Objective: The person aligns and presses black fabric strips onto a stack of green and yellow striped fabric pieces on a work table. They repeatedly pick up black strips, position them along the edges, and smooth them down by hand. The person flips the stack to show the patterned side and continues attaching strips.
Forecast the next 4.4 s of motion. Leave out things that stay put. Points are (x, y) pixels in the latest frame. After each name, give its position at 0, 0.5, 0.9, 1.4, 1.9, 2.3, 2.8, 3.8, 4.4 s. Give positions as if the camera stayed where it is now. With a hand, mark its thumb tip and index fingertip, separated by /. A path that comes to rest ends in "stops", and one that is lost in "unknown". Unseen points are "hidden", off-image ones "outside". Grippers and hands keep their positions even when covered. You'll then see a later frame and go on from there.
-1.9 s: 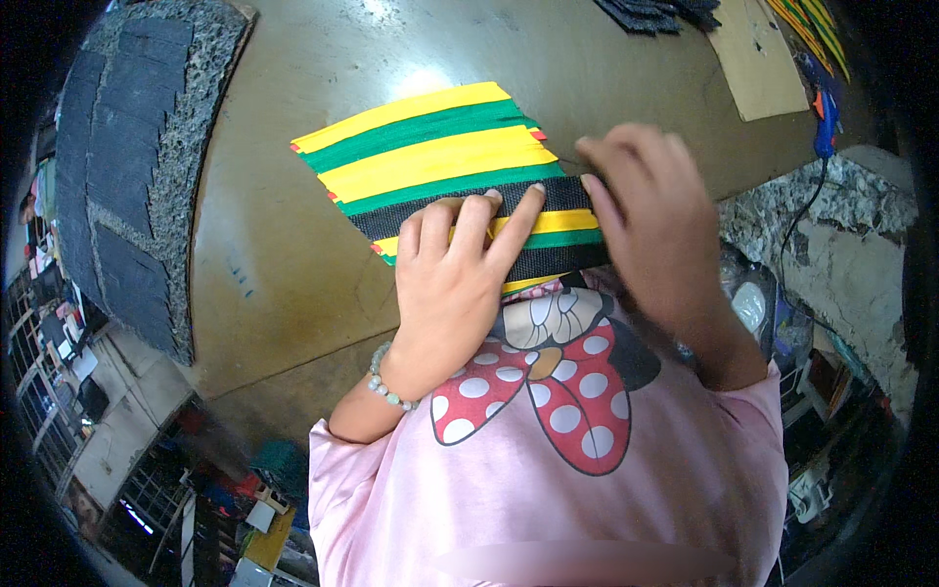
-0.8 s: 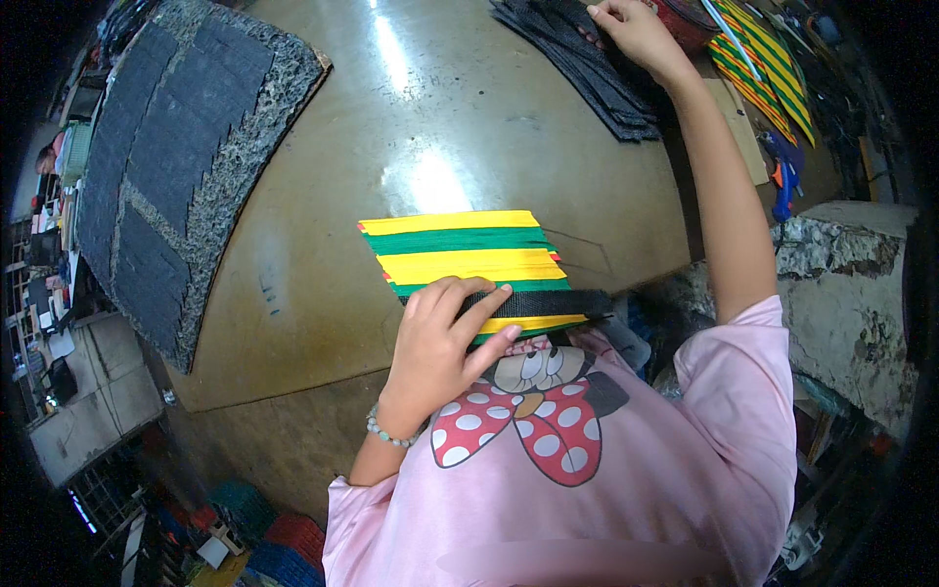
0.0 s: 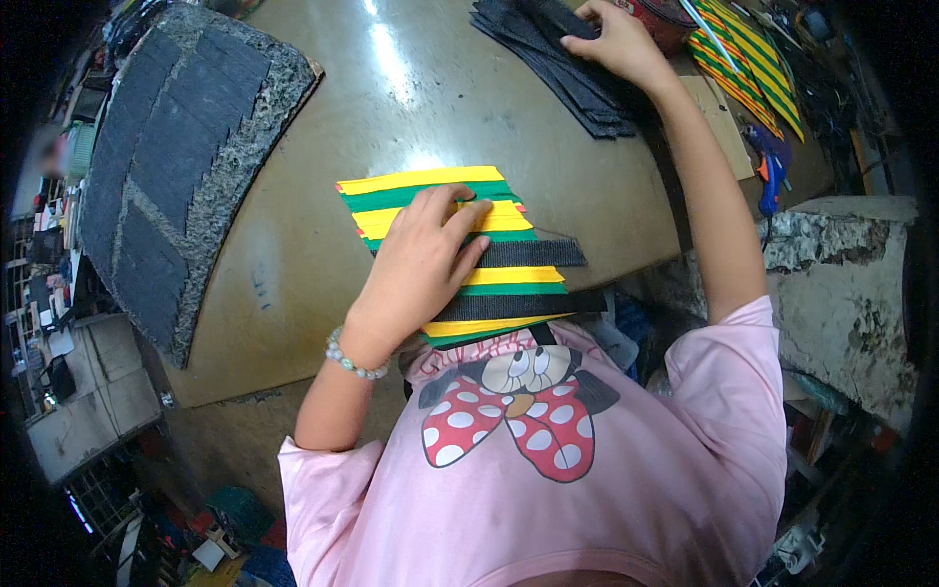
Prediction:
green and yellow striped fabric stack: (458, 249) (468, 272) (468, 272) (468, 272) (458, 278) (443, 282) (437, 277) (437, 277) (438, 289)
black fabric strip: hidden hidden (726, 65) (611, 175) (611, 175) (614, 191) (633, 330) (452, 335) (414, 269)
black fabric strip: hidden hidden (737, 52) (664, 173) stops
pile of black fabric strips: (565, 66) (576, 68) (584, 75) (582, 76) (577, 84) stops
left hand: (480, 235)/(483, 204) (548, 70)/(550, 38) (554, 72)/(551, 36) (492, 20)/outside (438, 335)/(438, 303) (437, 319)/(439, 300) (568, 359)/(556, 342) (413, 341)/(395, 326) (362, 283)/(365, 261)
right hand: (566, 38)/(581, 16) (580, 23)/(590, 12) outside (554, 231)/(554, 188) (579, 171)/(575, 154) (563, 167)/(567, 149) (673, 288)/(673, 284) (446, 343)/(443, 324) (405, 265)/(420, 262)

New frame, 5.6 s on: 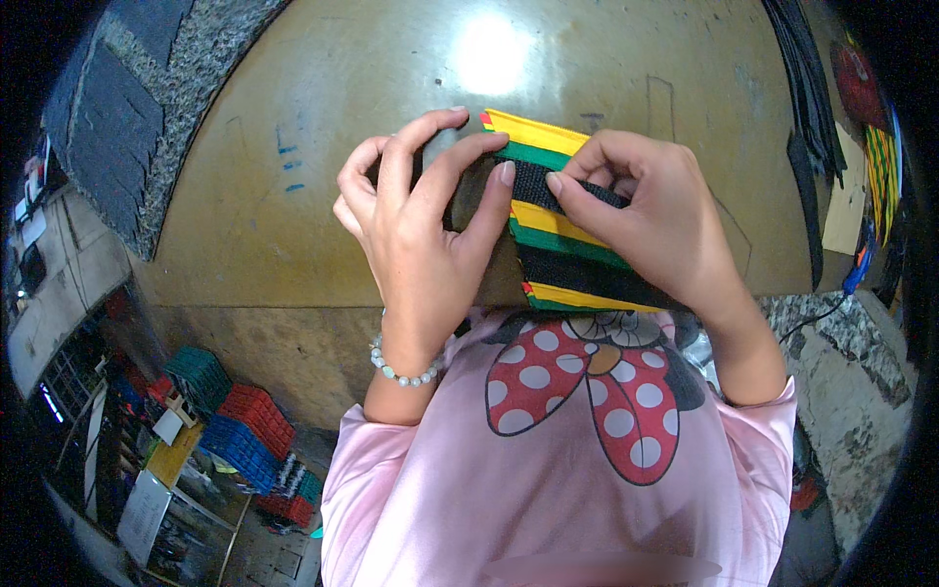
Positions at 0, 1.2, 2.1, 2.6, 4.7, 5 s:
black fabric strip: (594, 198) (598, 202) (597, 201) (599, 207) (628, 215) (626, 214)
left hand: (493, 178)/(491, 146) (488, 191)/(526, 175) (520, 248)/(552, 191) (521, 237)/(556, 177) (570, 253)/(618, 209) (573, 239)/(629, 203)
right hand: (556, 177)/(575, 175) (636, 211)/(659, 223) (628, 208)/(648, 216) (634, 212)/(649, 225) (677, 229)/(689, 234) (674, 226)/(686, 233)

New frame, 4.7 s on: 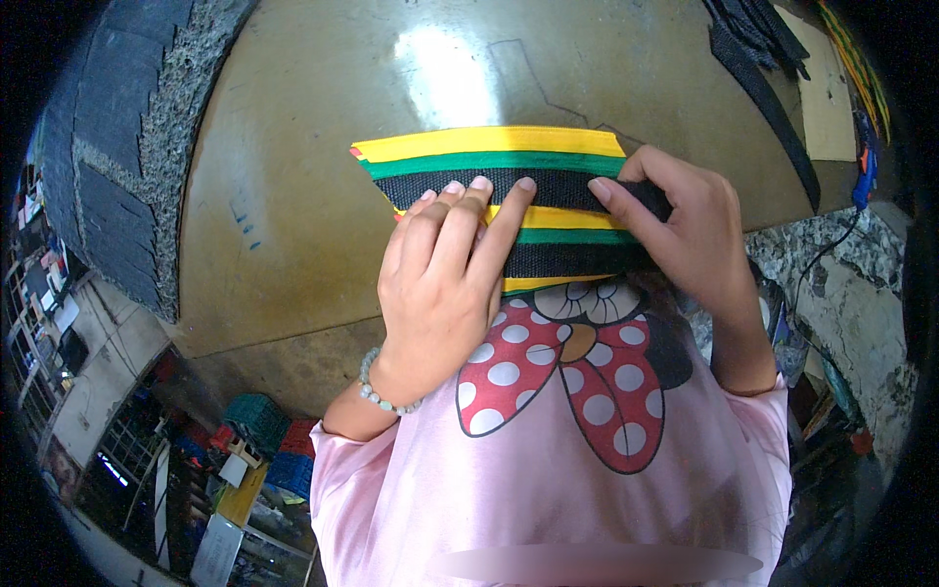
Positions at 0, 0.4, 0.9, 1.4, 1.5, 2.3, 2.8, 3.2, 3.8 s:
left hand: (489, 242)/(521, 185) (487, 227)/(532, 175) (487, 230)/(533, 172) (534, 240)/(565, 181) (533, 239)/(567, 181) (529, 241)/(574, 183) (440, 220)/(448, 185) (414, 220)/(426, 180) (375, 213)/(345, 179)
right hand: (599, 185)/(628, 186) (595, 183)/(622, 186) (593, 182)/(621, 181) (609, 179)/(633, 180) (627, 177)/(650, 181) (629, 176)/(649, 183) (597, 230)/(591, 177) (548, 244)/(523, 190) (464, 244)/(431, 196)

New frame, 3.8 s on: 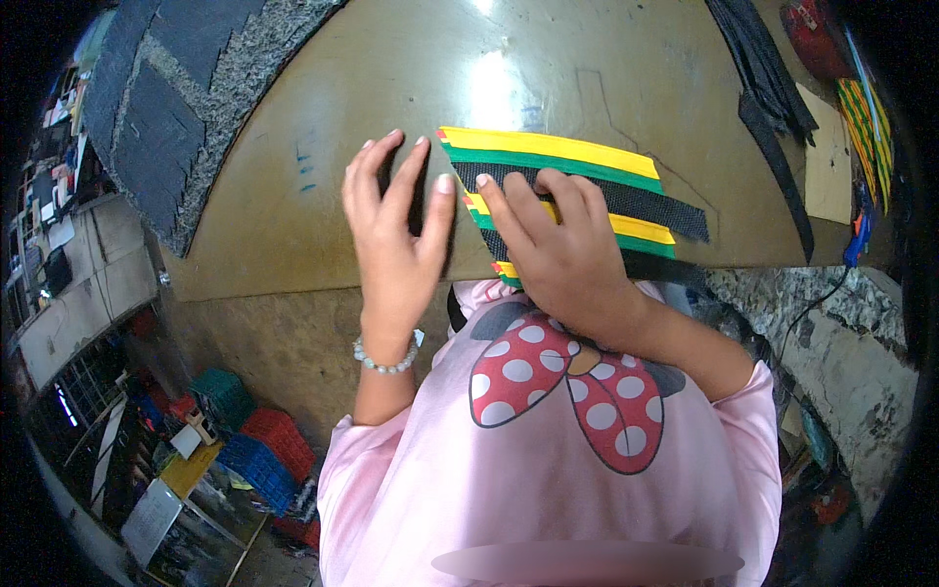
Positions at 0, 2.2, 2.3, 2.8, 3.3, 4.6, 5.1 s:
green and yellow striped fabric stack: (565, 203) (609, 99) (607, 100) (612, 93) (611, 116) stops
black fabric strip: (587, 191) (641, 195) (613, 178) (589, 163) (595, 182) stops
black fabric strip: (782, 172) (811, 242) (776, 272) (620, 217) (615, 215) (624, 221) (623, 219)
left hand: (438, 187)/(420, 149) (650, 145)/(645, 68) (594, 134)/(590, 61) (516, 189)/(534, 162) (532, 189)/(528, 161) (529, 197)/(572, 197) (533, 195)/(570, 199)
right hand: (516, 230)/(499, 181) (804, 234)/(804, 206) (771, 253)/(768, 227) (589, 198)/(595, 206) (585, 197)/(598, 208) (644, 231)/(659, 242) (641, 228)/(663, 237)

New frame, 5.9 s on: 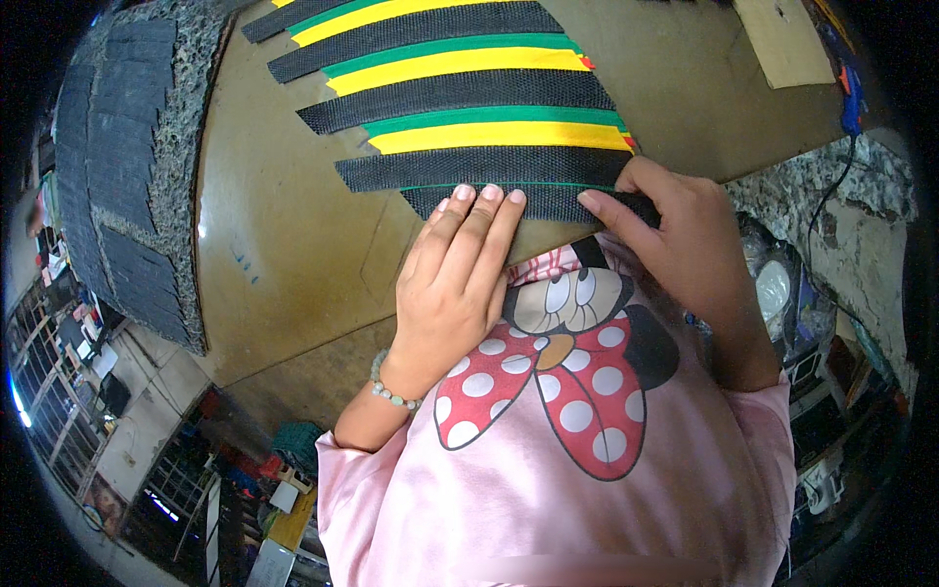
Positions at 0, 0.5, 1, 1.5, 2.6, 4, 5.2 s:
black fabric strip: (487, 164) (487, 164) (487, 164) (487, 164) (529, 208) (504, 225) (504, 225)
black fabric strip: (540, 203) (545, 202) (570, 208) (562, 204) (599, 247) hidden (553, 255)
black fabric strip: hidden hidden hidden hidden hidden (599, 271) (515, 180)
left hand: (498, 259)/(514, 198) (499, 259)/(533, 206) (533, 251)/(558, 193) (548, 251)/(576, 201) (581, 279)/(588, 223) (514, 293)/(505, 281) (423, 194)/(405, 165)
right hand: (581, 199)/(620, 196) (587, 197)/(623, 199) (625, 213)/(653, 216) (630, 203)/(661, 219) outside (595, 275)/(594, 252) (495, 176)/(514, 173)

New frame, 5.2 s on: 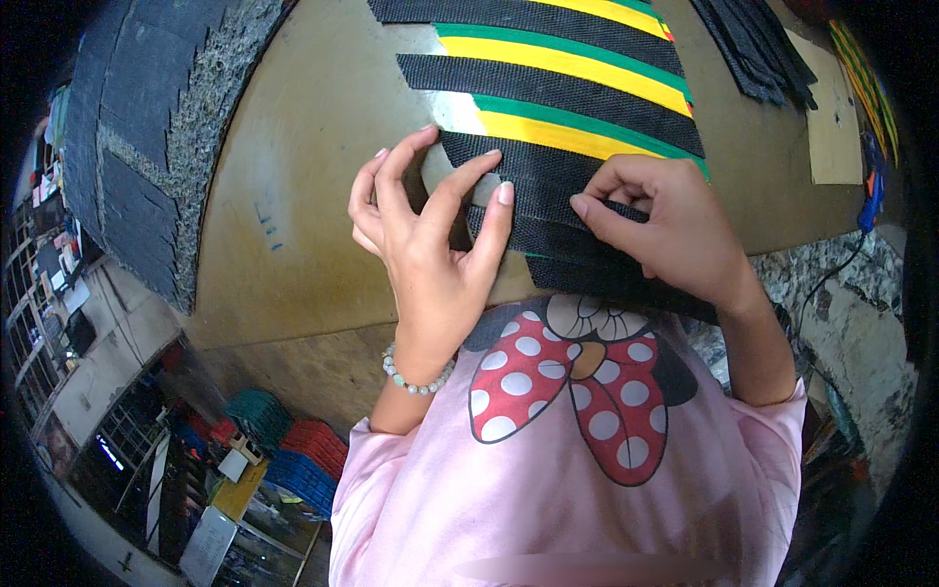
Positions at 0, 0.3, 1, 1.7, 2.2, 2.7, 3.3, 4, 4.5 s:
black fabric strip: (594, 210) (592, 209) (589, 214) (595, 221) (596, 221) (595, 217) (614, 222) (614, 223) (644, 231)
left hand: (498, 199)/(489, 166) (501, 199)/(489, 165) (504, 204)/(483, 168) (499, 207)/(547, 195) (501, 203)/(547, 196) (492, 204)/(541, 191) (603, 275)/(610, 187) (616, 297)/(640, 229) unknown
right hand: (578, 202)/(591, 202) (575, 207)/(590, 205) (576, 210)/(590, 212) (635, 227)/(658, 231) (633, 223)/(659, 227) (629, 217)/(655, 223) (641, 221)/(674, 227) (669, 231)/(692, 237) (701, 250)/(711, 254)

